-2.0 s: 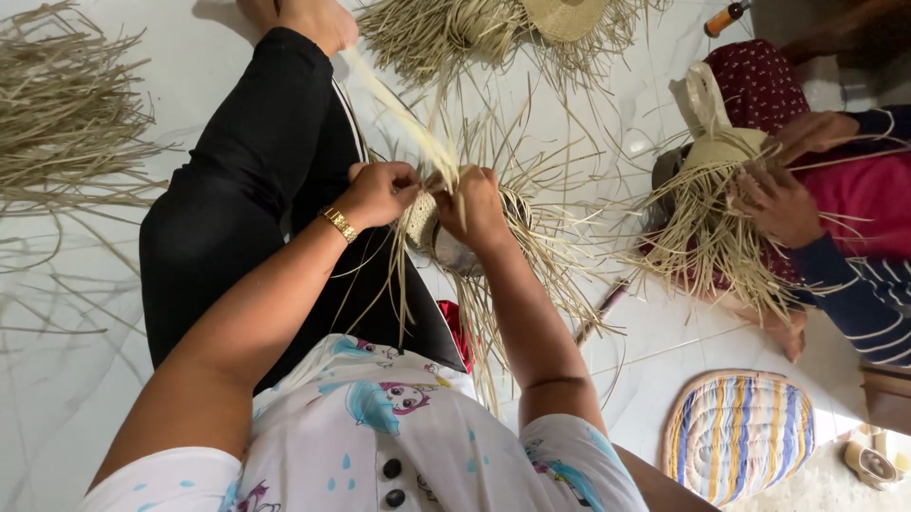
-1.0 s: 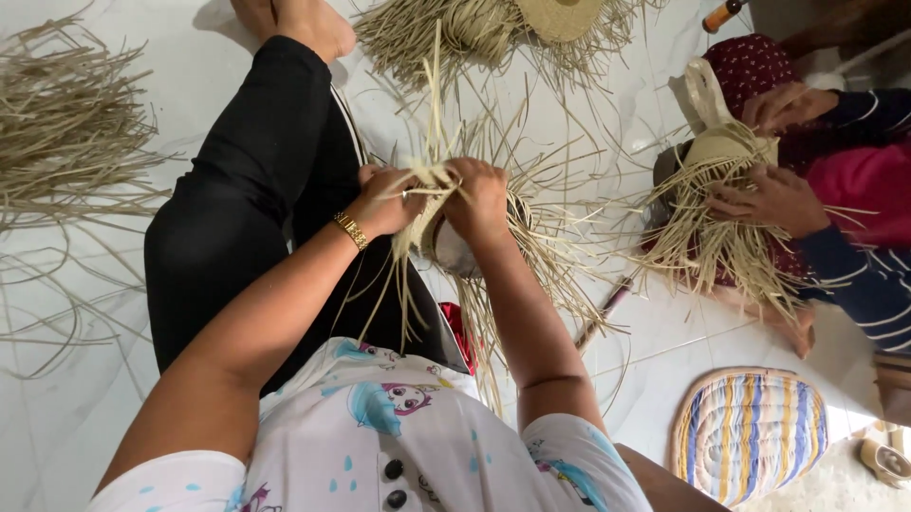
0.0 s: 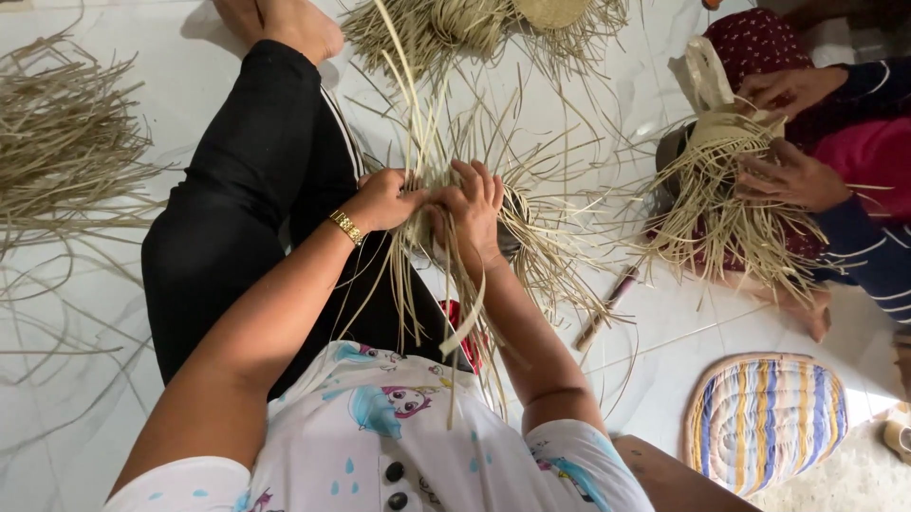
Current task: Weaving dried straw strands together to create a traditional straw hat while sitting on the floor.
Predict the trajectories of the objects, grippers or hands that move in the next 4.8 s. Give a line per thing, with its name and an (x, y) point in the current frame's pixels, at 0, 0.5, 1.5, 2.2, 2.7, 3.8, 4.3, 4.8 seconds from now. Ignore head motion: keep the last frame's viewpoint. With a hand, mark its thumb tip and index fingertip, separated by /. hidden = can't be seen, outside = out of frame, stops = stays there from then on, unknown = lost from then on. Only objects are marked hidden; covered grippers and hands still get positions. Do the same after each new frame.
left hand: (430, 194)/(406, 206) (429, 192)/(418, 196) (426, 191)/(417, 192) (429, 195)/(426, 193) (442, 193)/(415, 181) (432, 200)/(418, 199) (432, 197)/(420, 197) (428, 197)/(411, 202)
right hand: (425, 206)/(436, 199) (431, 187)/(437, 179) (436, 206)/(440, 202) (431, 175)/(441, 158) (447, 220)/(453, 194) (429, 194)/(444, 193) (437, 197)/(448, 195) (433, 193)/(441, 188)

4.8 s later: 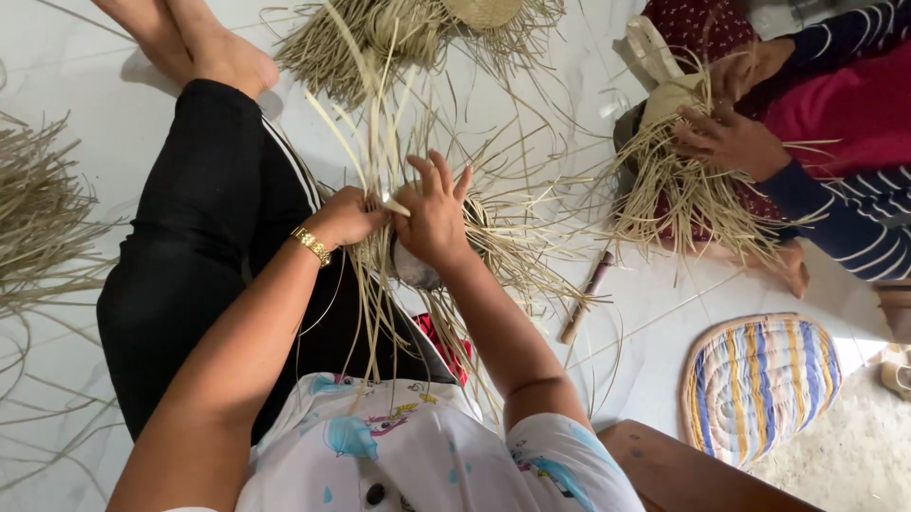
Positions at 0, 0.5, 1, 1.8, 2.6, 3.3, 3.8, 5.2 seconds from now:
partly woven straw hat on a round form: (423, 239) (425, 240) (428, 243) (424, 242) (432, 240) (437, 239) (439, 232) (451, 220)
left hand: (391, 216)/(376, 223) (410, 228)/(378, 230) (407, 229)/(389, 227) (404, 229)/(384, 225) (395, 216)/(371, 228) (418, 230)/(380, 214) (415, 224)/(386, 218) (314, 255)/(293, 284)
right hand: (395, 212)/(401, 206) (397, 235)/(404, 230) (402, 215)/(404, 210) (409, 217)/(416, 220) (368, 302)/(371, 302) (467, 285)/(475, 274) (475, 264)/(486, 257) (537, 400)/(545, 324)

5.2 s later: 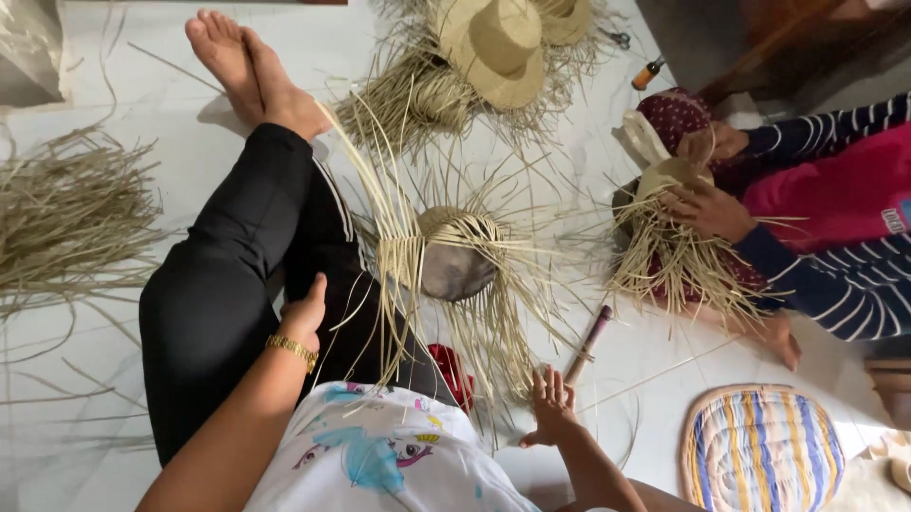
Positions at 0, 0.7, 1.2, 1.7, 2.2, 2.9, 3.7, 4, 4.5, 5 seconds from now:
left hand: (321, 270)/(295, 298) (325, 269)/(323, 291) stops

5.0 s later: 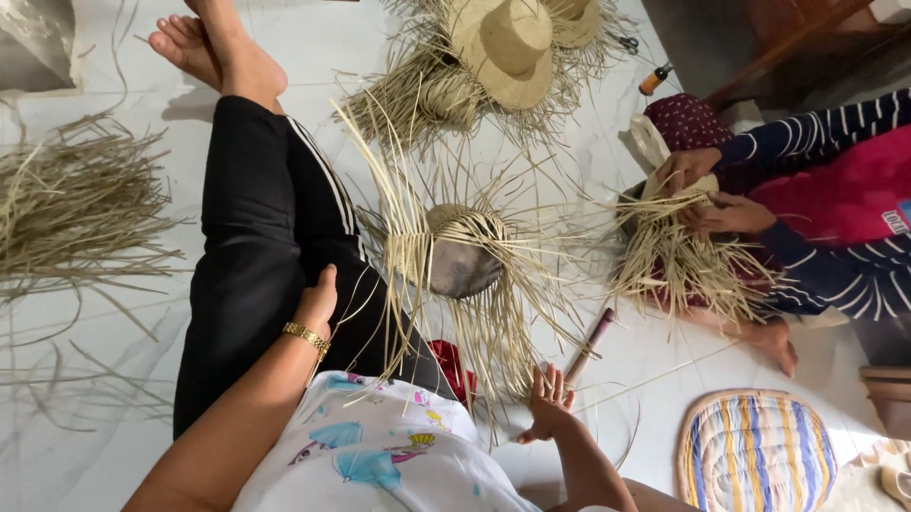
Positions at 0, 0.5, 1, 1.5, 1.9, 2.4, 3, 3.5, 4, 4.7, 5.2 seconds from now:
partly woven straw hat on a round form: (455, 252) (455, 252) (455, 252) (455, 252) (455, 252) (455, 252) (434, 259) (434, 264) (436, 259) (431, 264) (428, 261)
left hand: (328, 271)/(327, 296) (329, 276)/(326, 301) (343, 298)/(297, 298) (336, 281)/(312, 274) (308, 206)/(304, 192) (198, 264)/(223, 246) (419, 237)/(383, 236) (401, 220)/(374, 244) (415, 242)/(380, 231) (410, 250)/(380, 235) (406, 250)/(380, 233)
right hand: (520, 447)/(538, 371) (523, 449)/(540, 372) (548, 385)/(557, 384) (639, 400)/(629, 387) (530, 328)/(525, 304) (489, 273)/(482, 251) (357, 311)/(346, 293) (430, 324)/(419, 343) (429, 257)/(435, 255) (410, 242)/(410, 243) (400, 238)/(407, 233)

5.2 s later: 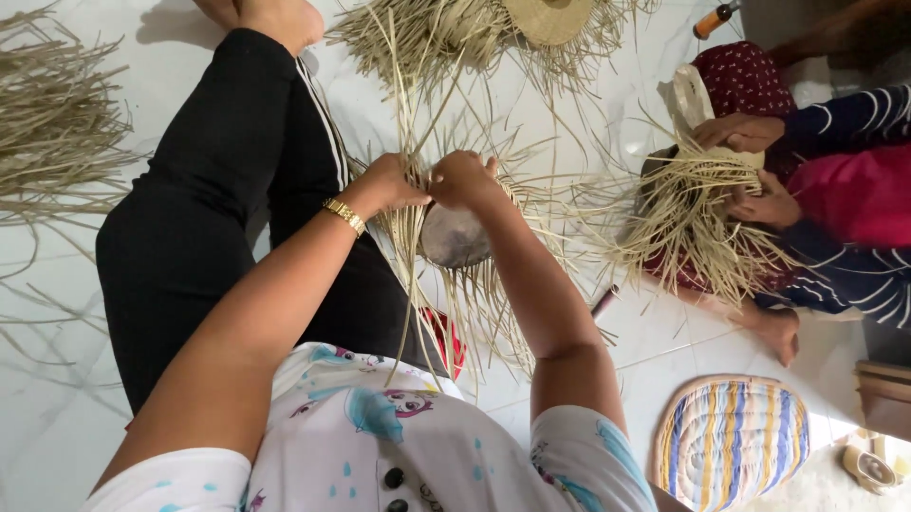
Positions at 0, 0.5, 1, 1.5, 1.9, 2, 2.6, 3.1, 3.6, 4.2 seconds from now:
left hand: (436, 203)/(406, 182) (442, 209)/(402, 180) (386, 199)/(373, 197) (380, 203)/(380, 198) (379, 201)/(379, 199) (382, 201)/(381, 202) (386, 202)/(385, 207) (386, 203)/(383, 207) (387, 200)/(379, 206) (392, 204)/(393, 201)
right hand: (429, 189)/(435, 184) (373, 251)/(360, 248) (416, 193)/(412, 183) (405, 193)/(402, 189) (392, 189)/(382, 187) (394, 196)/(386, 195) (392, 210)/(386, 207) (410, 198)/(422, 189) (399, 198)/(417, 209) (407, 198)/(415, 197)

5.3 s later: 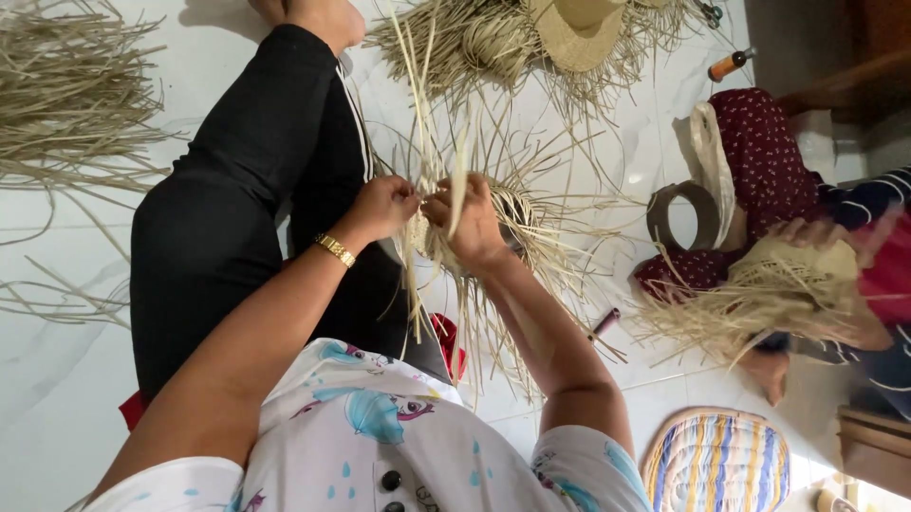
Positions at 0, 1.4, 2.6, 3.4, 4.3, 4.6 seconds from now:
left hand: (417, 203)/(415, 202) (425, 202)/(421, 199) (428, 206)/(430, 198) (433, 207)/(425, 200) (438, 206)/(434, 195) (443, 201)/(435, 193)
right hand: (417, 204)/(435, 206) (439, 214)/(442, 215) (441, 204)/(448, 196) (450, 195)/(458, 186) (445, 200)/(451, 194) (445, 200)/(450, 188)

